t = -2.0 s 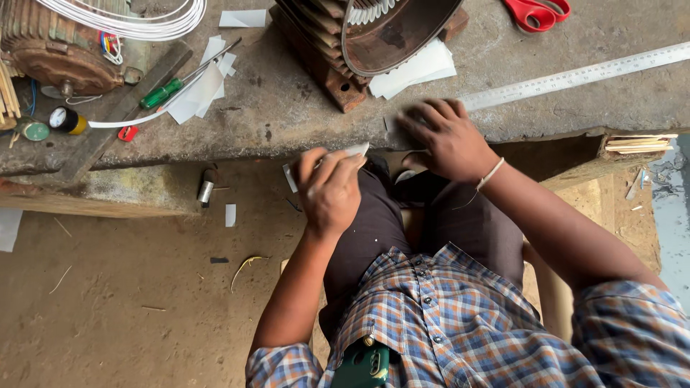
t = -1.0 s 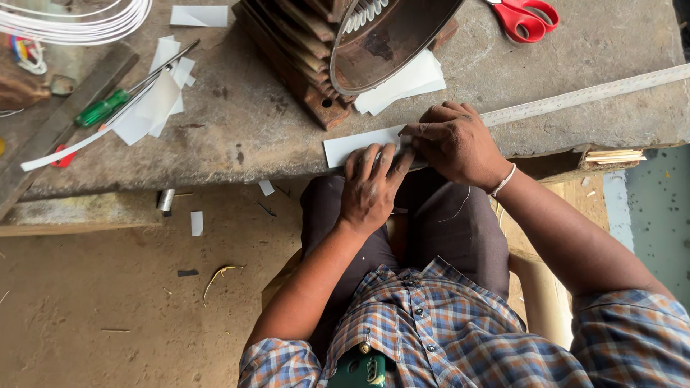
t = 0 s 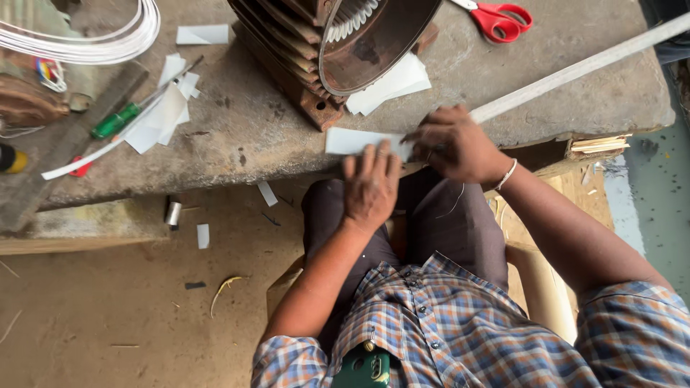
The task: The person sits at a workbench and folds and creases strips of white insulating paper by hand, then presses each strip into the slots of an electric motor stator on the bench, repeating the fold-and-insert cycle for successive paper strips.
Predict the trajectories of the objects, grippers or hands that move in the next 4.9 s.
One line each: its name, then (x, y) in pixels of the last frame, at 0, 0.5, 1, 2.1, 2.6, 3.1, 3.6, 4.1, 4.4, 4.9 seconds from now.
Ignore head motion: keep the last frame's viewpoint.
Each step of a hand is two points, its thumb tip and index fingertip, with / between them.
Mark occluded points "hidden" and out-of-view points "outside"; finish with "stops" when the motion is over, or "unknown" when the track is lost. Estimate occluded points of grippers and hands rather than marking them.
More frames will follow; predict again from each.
long steel ruler: (566, 75) (567, 83) (573, 85) (553, 82) (519, 91) stops
white insulating paper strip: (368, 143) (358, 142) (359, 141) (358, 144) (365, 195) (389, 185) (376, 190) (318, 59) (312, 70) (299, 58)
left hand: (394, 168)/(397, 150) (333, 167)/(345, 160) (399, 170)/(401, 145) (387, 165)/(391, 152) (364, 185)/(365, 177) (380, 200)/(367, 174) (356, 196)/(348, 173) (287, 213)/(279, 200) (307, 233)/(300, 220) (314, 229)/(311, 220)
right hand: (424, 151)/(410, 138) (432, 115)/(424, 104) (425, 124)/(414, 111) (407, 147)/(394, 130) (383, 165)/(372, 146) (392, 221)/(382, 190) (373, 212)/(369, 180) (315, 20)/(308, 21) (299, 18)/(294, 18) (290, 10)/(290, 15)

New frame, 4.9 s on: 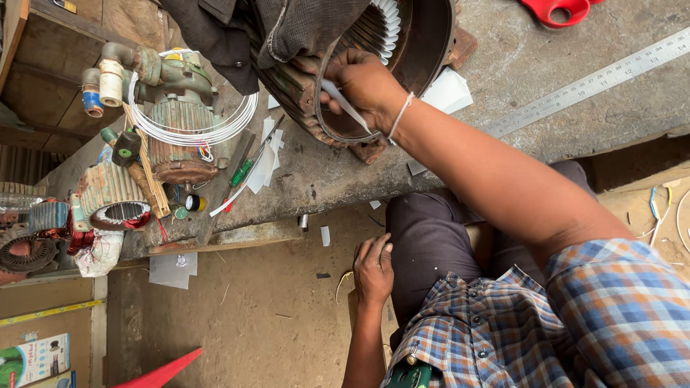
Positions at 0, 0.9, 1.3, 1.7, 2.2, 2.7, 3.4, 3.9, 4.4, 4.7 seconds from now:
white insulating paper strip: hidden hidden hidden hidden hidden hidden (412, 118) (430, 246) (486, 275) (500, 281)
left hand: (389, 244)/(387, 234) (359, 265)/(350, 255) (364, 270)/(357, 262) (365, 270)/(357, 262) (366, 270)/(358, 262) (365, 271)/(359, 264) (370, 267)/(367, 258) (430, 243)/(423, 219) (470, 243)/(467, 230) (477, 241)/(473, 226)
right hand: (328, 68)/(330, 71) (340, 73)/(331, 84) (332, 65)/(330, 73) (329, 85)/(343, 59) (342, 69)/(348, 44) (375, 104)/(389, 93) (424, 140)/(428, 131) (437, 264)/(436, 248) (490, 240)/(484, 234) (495, 244)/(487, 232)

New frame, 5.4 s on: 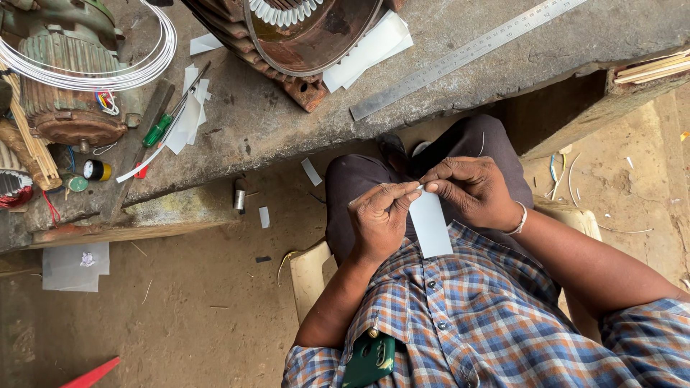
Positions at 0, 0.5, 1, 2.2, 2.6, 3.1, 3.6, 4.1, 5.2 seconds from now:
white insulating paper strip: (430, 223) (427, 218) (413, 210) (427, 194) (408, 188) (437, 208) (433, 206) (449, 214) (437, 215)
left hand: (416, 191)/(414, 184) (417, 191)/(412, 183) (409, 190)/(410, 188) (431, 186)/(431, 183) (396, 161)/(396, 164) (435, 191)/(426, 159) (423, 173)/(422, 166) (429, 179)/(427, 170) (423, 188)/(418, 180)
right hand: (429, 188)/(426, 183) (428, 188)/(425, 186) (427, 186)/(423, 187) (450, 171)/(450, 172) (432, 194)/(430, 182) (446, 175)/(463, 143) (438, 173)/(442, 163) (442, 174)/(442, 169) (435, 182)/(432, 180)

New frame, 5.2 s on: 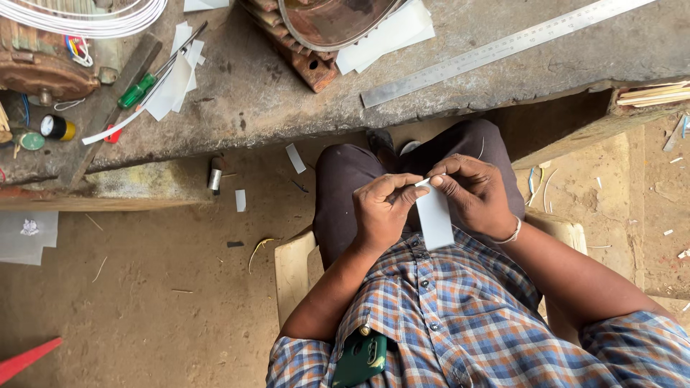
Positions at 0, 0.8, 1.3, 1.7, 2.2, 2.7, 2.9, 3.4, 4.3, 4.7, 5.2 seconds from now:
long steel ruler: (507, 46) (507, 46) (507, 46) (507, 46) (507, 46) (569, 9) outside (544, 9) (569, 4) (588, 5) (573, 9)
white insulating paper strip: (433, 214) (413, 207) (417, 208) (421, 205) (336, 165) (349, 115) (358, 106) (365, 103) (367, 99) (404, 100) (359, 97)
left hand: (424, 186)/(419, 177) (410, 182)/(413, 181) (417, 191)/(419, 191) (420, 200)/(419, 200) (339, 165)/(338, 166) (397, 123)/(394, 108) (408, 134)/(399, 104) (390, 135)/(406, 103) (400, 128)/(396, 101) (381, 136)/(392, 126) (412, 133)/(403, 99)
right hand: (434, 181)/(431, 179) (431, 185)/(421, 186) (432, 188)/(427, 189) (434, 191)/(430, 190) (390, 164)/(377, 103) (460, 159)/(449, 126) (439, 101)/(432, 85) (414, 98)/(399, 82) (429, 103)/(419, 90) (440, 67)/(431, 58) (428, 78)/(416, 66)

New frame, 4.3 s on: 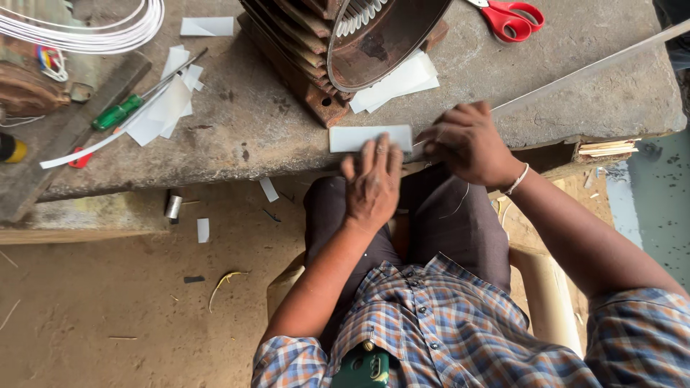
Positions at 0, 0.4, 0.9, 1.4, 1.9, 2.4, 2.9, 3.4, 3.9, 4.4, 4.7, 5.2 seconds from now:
long steel ruler: (563, 80) (571, 81) (561, 82) (542, 88) (538, 80) (559, 84) (535, 90) stops
white insulating paper strip: (370, 138) (404, 142) (363, 136) (363, 140) (365, 139) (354, 168) (388, 186) (372, 180) (319, 50) (313, 58) (305, 43) (308, 35)
left hand: (400, 167)/(398, 142) (381, 173)/(392, 164) (411, 172)/(404, 141) (393, 168)/(405, 139) (392, 164)/(398, 144) (380, 186)/(388, 173) (378, 199)/(365, 174) (351, 194)/(340, 162) (317, 125)/(301, 103) stops
right hand: (431, 146)/(423, 134) (440, 116)/(435, 107) (431, 125)/(422, 114) (407, 130)/(396, 113) (407, 131)/(395, 115) (399, 151)/(386, 127) (392, 219)/(384, 193) (371, 197)/(371, 166) (316, 3)/(310, 4) (302, 5)/(299, 5) outside outside/(294, 8)

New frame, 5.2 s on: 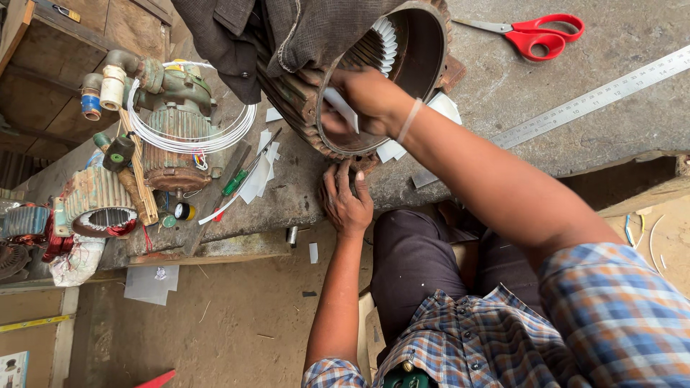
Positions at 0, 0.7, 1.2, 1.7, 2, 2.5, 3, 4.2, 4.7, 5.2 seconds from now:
white insulating paper strip: (341, 108) (332, 96) (328, 96) hidden hidden hidden hidden hidden hidden hidden
white insulating paper strip: hidden hidden hidden hidden hidden (420, 157) (468, 282) (481, 297) (474, 284) (465, 286)
left hand: (360, 173)/(348, 158) (362, 174)/(348, 159) (360, 174)/(348, 159) (359, 174)/(347, 160) (379, 183)/(377, 168) (379, 181)/(374, 168) (451, 251)/(451, 236) (467, 263)/(464, 257) (465, 266)/(465, 260) (457, 268)/(460, 266)
right hand: (337, 79)/(326, 92) (334, 80)/(324, 90) (327, 99)/(342, 65) (324, 83)/(329, 61) (357, 103)/(372, 93) (493, 225)/(501, 219) (467, 250)/(461, 240) (480, 260)/(476, 258) (480, 257)/(475, 256) (473, 263)/(468, 265)

